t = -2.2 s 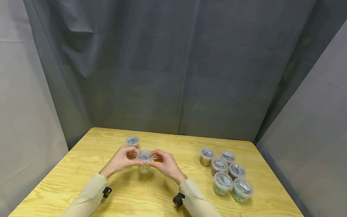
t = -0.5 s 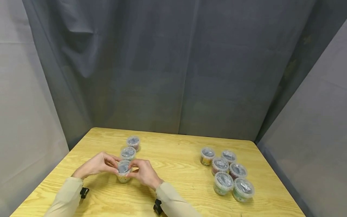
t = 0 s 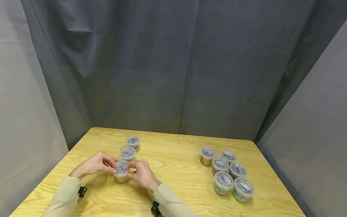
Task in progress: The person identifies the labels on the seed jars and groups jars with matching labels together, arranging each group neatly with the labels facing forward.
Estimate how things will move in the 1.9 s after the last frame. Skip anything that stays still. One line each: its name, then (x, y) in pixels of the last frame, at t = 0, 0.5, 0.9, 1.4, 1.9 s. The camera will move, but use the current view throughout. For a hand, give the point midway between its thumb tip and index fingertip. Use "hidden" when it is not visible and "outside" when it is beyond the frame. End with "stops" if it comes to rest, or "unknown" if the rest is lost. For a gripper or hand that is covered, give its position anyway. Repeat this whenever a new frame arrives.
left hand: (123, 169) (122, 169) (122, 168) (130, 157) (144, 151)
right hand: (131, 172) (131, 171) (131, 171) (142, 161) (159, 155)

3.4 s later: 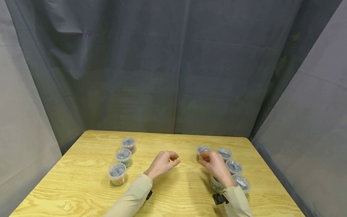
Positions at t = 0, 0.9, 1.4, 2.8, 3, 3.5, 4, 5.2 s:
clear seed jar with green label: (217, 184) (217, 184) (219, 181) (206, 162) (202, 159) (192, 153) (187, 151) (178, 148)
left hand: (185, 157) (212, 171) (218, 177) (207, 161) (202, 156) (191, 148) (187, 151) (180, 150)
right hand: (203, 157) (220, 170) (223, 176) (212, 158) (208, 153) (198, 147) (195, 145) (186, 143)

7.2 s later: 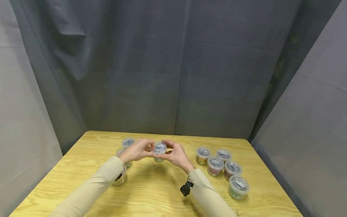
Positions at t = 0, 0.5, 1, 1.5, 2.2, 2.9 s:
clear seed jar with green label: (159, 151) (150, 152) (143, 157) stops
left hand: (160, 153) (150, 153) (147, 153) (145, 154) (145, 155) (148, 153)
right hand: (165, 147) (155, 148) (150, 152) (149, 154) (149, 155) (162, 151)

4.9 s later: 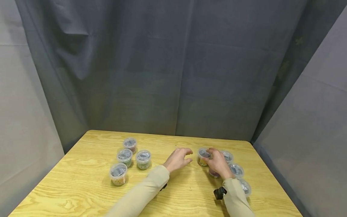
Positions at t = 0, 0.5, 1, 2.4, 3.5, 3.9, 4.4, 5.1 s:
clear seed jar with yellow label: (203, 157) (204, 157) (203, 157) (186, 151) (180, 150) stops
left hand: (197, 154) (201, 155) (203, 158) (189, 149) (184, 152) stops
right hand: (209, 152) (210, 153) (207, 156) (195, 152) (191, 150) stops

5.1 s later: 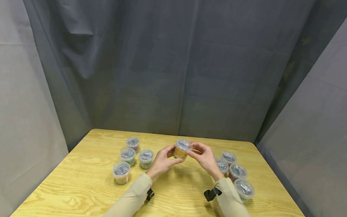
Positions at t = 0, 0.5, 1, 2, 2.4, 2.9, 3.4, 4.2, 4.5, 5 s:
clear seed jar with yellow label: (182, 149) (182, 151) (178, 153) (165, 160) (159, 165) (150, 170) (143, 173) stops
left hand: (186, 151) (186, 152) (181, 147) (168, 159) (160, 164) (154, 164) (148, 169) stops
right hand: (193, 148) (193, 150) (189, 151) (176, 159) (170, 163) (161, 170) (154, 174) (153, 176) stops

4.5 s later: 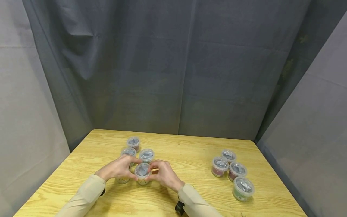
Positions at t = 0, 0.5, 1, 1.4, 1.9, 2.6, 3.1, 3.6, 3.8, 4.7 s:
clear seed jar with pink label: (220, 167) (220, 167) (220, 167) (220, 167) (220, 167) (220, 167) (220, 167) (220, 167) (219, 167) (212, 157)
left hand: (147, 169) (147, 169) (149, 167) (160, 156) (179, 152) (197, 154) (206, 158) (217, 161) (218, 163) (215, 157)
right hand: (153, 175) (151, 173) (163, 161) (181, 154) (198, 153) (213, 153) (226, 155) (227, 161) (225, 163) (220, 161)

